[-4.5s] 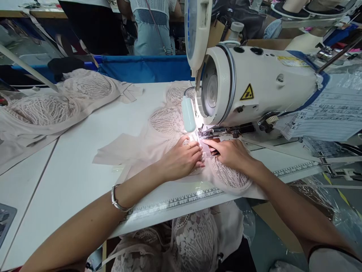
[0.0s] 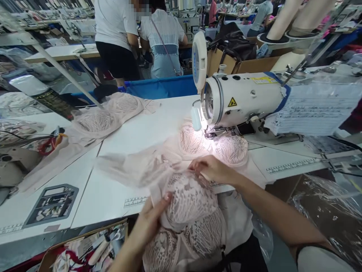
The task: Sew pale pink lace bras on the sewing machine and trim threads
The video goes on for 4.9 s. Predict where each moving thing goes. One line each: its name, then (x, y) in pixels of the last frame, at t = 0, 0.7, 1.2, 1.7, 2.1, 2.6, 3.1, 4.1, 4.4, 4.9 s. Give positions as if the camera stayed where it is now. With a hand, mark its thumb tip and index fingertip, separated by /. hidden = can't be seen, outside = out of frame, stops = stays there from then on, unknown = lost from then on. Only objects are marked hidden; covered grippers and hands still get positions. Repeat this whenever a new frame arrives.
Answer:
pale pink lace bra: (178, 193) (219, 270) (220, 271) outside outside (243, 259) (234, 257) (227, 248) (230, 244) (225, 249)
orange-handled thread snips: (199, 163) (251, 223) (243, 188) (247, 197) (296, 238) (264, 227) (258, 230) (276, 202) (276, 200) (282, 197)
left hand: (173, 195)/(176, 194) (197, 234)/(179, 240) (194, 203)/(182, 210) (195, 208)/(183, 215) (211, 198)/(202, 195) (242, 232)/(237, 218) (229, 224)/(221, 232) (199, 207)/(195, 209) (200, 206)/(196, 208) (205, 211)/(198, 212)
right hand: (191, 166)/(196, 175) (236, 243)/(244, 242) (238, 195)/(246, 197) (247, 213)/(245, 206) (288, 268)/outside (236, 224)/(239, 232) (238, 221)/(235, 225) (255, 197)/(262, 204) (254, 195)/(268, 204) (260, 194)/(263, 199)

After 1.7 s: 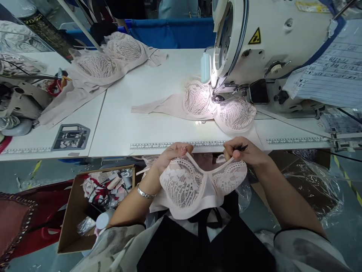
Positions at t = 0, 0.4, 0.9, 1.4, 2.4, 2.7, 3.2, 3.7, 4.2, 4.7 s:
pale pink lace bra: (203, 185) (215, 189) (221, 183) (214, 181) (208, 174) (212, 173) (208, 173) (224, 185) (232, 180) (235, 181)
orange-handled thread snips: (239, 149) (273, 175) (247, 173) (241, 175) (265, 157) (265, 157) (273, 153) (256, 163) (271, 157) (271, 156)
left hand: (189, 148)/(178, 157) (205, 142)/(198, 142) (226, 174)/(225, 165) (216, 167)/(208, 171) (193, 153)/(189, 153) (194, 153)/(190, 152) (197, 155)/(192, 155) (236, 165)/(232, 172) (236, 159)/(228, 167) (248, 162)/(238, 152)
right hand: (235, 157)/(235, 159) (257, 191)/(256, 202) (223, 168)/(223, 175) (225, 168)/(222, 171) (246, 152)/(251, 159) (246, 151)/(257, 160) (252, 149)/(254, 154) (232, 164)/(238, 162) (249, 153)/(252, 160) (246, 153)/(257, 152)

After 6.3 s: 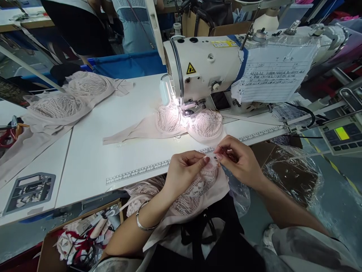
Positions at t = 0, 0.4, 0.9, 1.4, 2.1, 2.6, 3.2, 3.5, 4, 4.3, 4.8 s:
pale pink lace bra: (198, 192) (199, 193) (199, 193) (198, 192) (197, 188) (187, 189) (188, 186) (190, 197) (183, 216) (145, 218) (140, 199)
orange-handled thread snips: (231, 156) (226, 159) (225, 157) (225, 156) (280, 161) (245, 149) (250, 146) (222, 166) (225, 188) (196, 172) (164, 167)
left hand: (213, 160)/(211, 162) (214, 158)/(212, 162) (212, 159)/(211, 163) (213, 158)/(210, 164) (180, 171)/(181, 171) (173, 169)/(172, 169) (173, 167)/(172, 166) (193, 174)/(192, 171) outside (103, 206)/(104, 218) (99, 182)/(102, 183)
right hand: (215, 154)/(219, 156) (209, 158)/(213, 158) (210, 155)/(215, 160) (208, 163)/(208, 154) (251, 152)/(253, 155) (227, 152)/(229, 150) (230, 146)/(233, 147) (208, 162)/(209, 161) (205, 189)/(205, 194) (179, 177)/(184, 187) (160, 167)/(162, 168)

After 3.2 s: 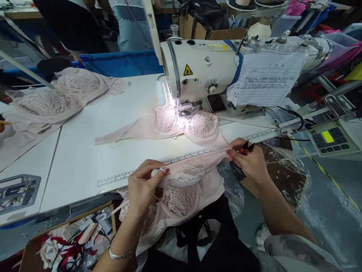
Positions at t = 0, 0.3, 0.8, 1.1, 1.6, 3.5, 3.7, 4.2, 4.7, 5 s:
pale pink lace bra: (184, 187) (186, 198) (179, 217) (140, 220) (135, 201) (171, 207) (173, 200) (177, 201) (170, 197) (170, 197)
orange-handled thread snips: (245, 148) (218, 167) (221, 189) (192, 173) (160, 168) hidden (222, 140) (209, 124) (200, 113) (202, 117)
left hand: (170, 168)/(169, 167) (189, 175)/(188, 172) outside (95, 209)/(96, 221) (91, 183)/(94, 184) (163, 208)/(159, 214) (168, 200)/(166, 195) (182, 204)/(174, 195) (175, 133)/(179, 132) (175, 128)/(176, 132)
right hand: (226, 148)/(229, 148) (204, 163)/(205, 162) (201, 190)/(201, 195) (175, 178)/(180, 188) (156, 168)/(158, 169) (226, 174)/(223, 173) (216, 135)/(209, 135) unknown

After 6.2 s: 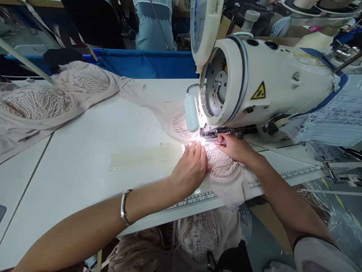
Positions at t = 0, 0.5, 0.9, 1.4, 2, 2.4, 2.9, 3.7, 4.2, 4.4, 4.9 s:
pale pink lace bra: (204, 147) (199, 144) (192, 143) (190, 142) (185, 135) (181, 132) (179, 130) (177, 128) (176, 125) (176, 122) (172, 121)
orange-handled thread snips: (222, 144) (220, 152) (218, 152) (223, 153) (221, 154) (222, 157) (222, 157) (223, 158) (223, 157) (223, 155) (223, 153)
left hand: (210, 162)/(204, 147) (195, 153)/(204, 144) (193, 144)/(200, 144) (206, 154)/(203, 159) (200, 144)/(196, 149) (193, 147)/(198, 150) (192, 147)/(194, 155) (200, 155)/(207, 158) (195, 148)/(203, 149) (193, 145)/(202, 146) (188, 139)/(198, 140)
right hand: (218, 143)/(217, 143) (223, 148)/(203, 144) (221, 148)/(203, 143) (221, 147)/(212, 151) (221, 146)/(203, 147) (213, 149)/(204, 151) (213, 149)/(208, 152) (211, 151)/(209, 154) (215, 148)/(210, 154) (222, 146)/(210, 151) (224, 145)/(211, 150)

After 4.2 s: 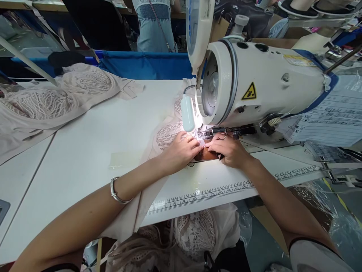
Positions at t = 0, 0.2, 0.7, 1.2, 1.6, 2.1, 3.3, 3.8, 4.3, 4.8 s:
pale pink lace bra: (174, 125) (174, 122) (171, 121) (169, 112) stops
pale pink lace bra: (68, 95) (68, 95) (68, 95) (68, 95) (46, 94) (69, 104) (191, 190) (190, 190) (188, 192) (189, 188)
orange-handled thread snips: (221, 156) (220, 154) (220, 153) (226, 164) (234, 174) (231, 185) (207, 183) (194, 186) (193, 193) (208, 187)
left hand: (193, 148)/(201, 149) (190, 145)/(200, 146) (186, 139)/(196, 140) (86, 109)/(75, 101) outside (80, 129)/(89, 126) (183, 196)/(174, 212) (192, 203)/(181, 224) (181, 174)/(174, 190) (132, 141)/(118, 136)
right hand: (213, 148)/(207, 154) (220, 146)/(208, 151) (221, 145)/(209, 150) (226, 156)/(214, 162) (229, 163)/(215, 171) (219, 174)/(210, 183) (196, 178)/(201, 191) (189, 181)/(194, 189) (188, 193)/(193, 197) (200, 187)/(202, 194)

